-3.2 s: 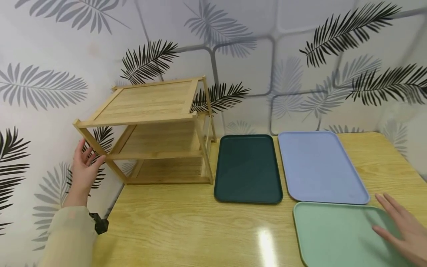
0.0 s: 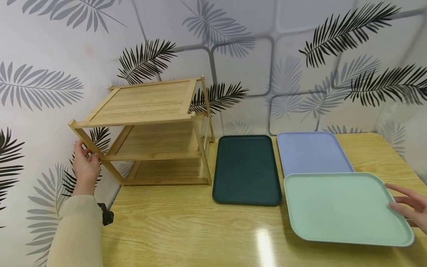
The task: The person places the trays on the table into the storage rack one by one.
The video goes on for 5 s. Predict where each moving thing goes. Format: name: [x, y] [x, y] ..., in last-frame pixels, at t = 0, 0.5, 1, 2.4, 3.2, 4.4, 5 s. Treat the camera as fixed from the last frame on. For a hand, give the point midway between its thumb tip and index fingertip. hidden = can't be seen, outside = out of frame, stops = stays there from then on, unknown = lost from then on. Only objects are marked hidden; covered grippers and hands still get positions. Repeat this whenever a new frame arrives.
mint green tray: hidden [318, 167] [288, 121] [183, 101] [174, 101] [157, 103] [148, 103]

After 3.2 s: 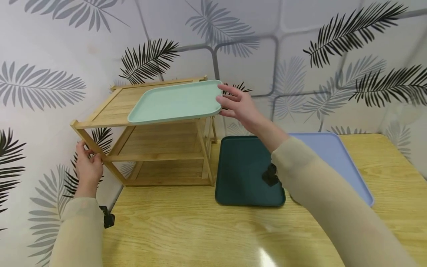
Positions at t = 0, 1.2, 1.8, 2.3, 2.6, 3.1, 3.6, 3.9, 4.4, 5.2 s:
mint green tray: [177, 101] [159, 103] [151, 103] [146, 100] stops
dark green tray: [249, 170] [249, 170] [249, 170] [249, 170] [249, 170] [249, 170] [249, 170] [252, 171] [255, 179] [249, 191]
right hand: [220, 96] [197, 109] [187, 116] [178, 113] [183, 109] [234, 145] [265, 193] [265, 202] [266, 212] [249, 230]

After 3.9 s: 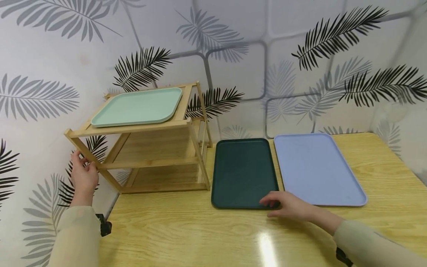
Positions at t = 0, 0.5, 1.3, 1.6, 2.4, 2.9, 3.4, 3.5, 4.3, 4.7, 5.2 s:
dark green tray: [245, 173] [248, 181] [243, 193] [244, 195] [243, 196] [240, 208] [238, 213] [239, 214] [235, 215] stops
right hand: [260, 204] [261, 213] [244, 232] [247, 202] [264, 159] [266, 166] [267, 171] [267, 172] [271, 182] [271, 185] [266, 182]

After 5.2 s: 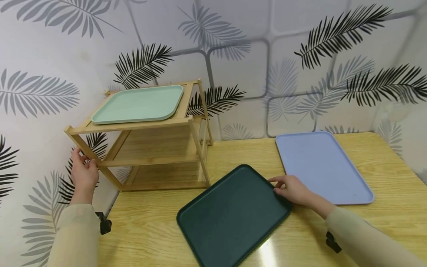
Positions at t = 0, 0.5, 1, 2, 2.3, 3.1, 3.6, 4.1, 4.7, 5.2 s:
dark green tray: [236, 214] [235, 218] [233, 219] [203, 215] [192, 209] [164, 199] [152, 196] [142, 190] [147, 178] [149, 167]
right hand: [267, 181] [271, 188] [272, 196] [258, 201] [247, 197] [221, 191] [211, 187] [204, 180] [201, 171] [199, 162]

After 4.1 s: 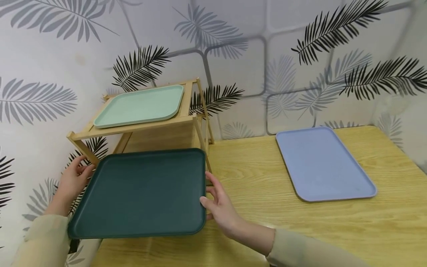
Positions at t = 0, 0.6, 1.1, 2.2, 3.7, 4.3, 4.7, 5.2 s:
dark green tray: [143, 191] [148, 180] [150, 168] [151, 161] [159, 141] stops
right hand: [205, 180] [202, 171] [200, 162] [196, 169] [195, 153] [218, 167] [269, 179] [310, 189]

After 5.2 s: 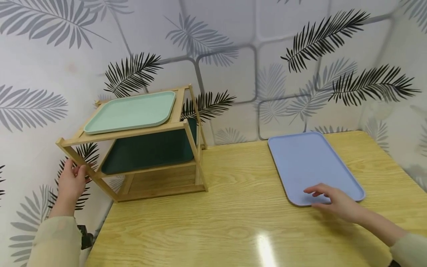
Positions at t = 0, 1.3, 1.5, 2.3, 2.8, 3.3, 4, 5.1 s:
lavender blue tray: [313, 168] [284, 189] [283, 189] [282, 189] [277, 197] [272, 205] [269, 203] [271, 193]
right hand: [301, 193] [246, 209] [247, 200] [301, 154] [302, 158] [291, 166] [294, 167] [307, 183]

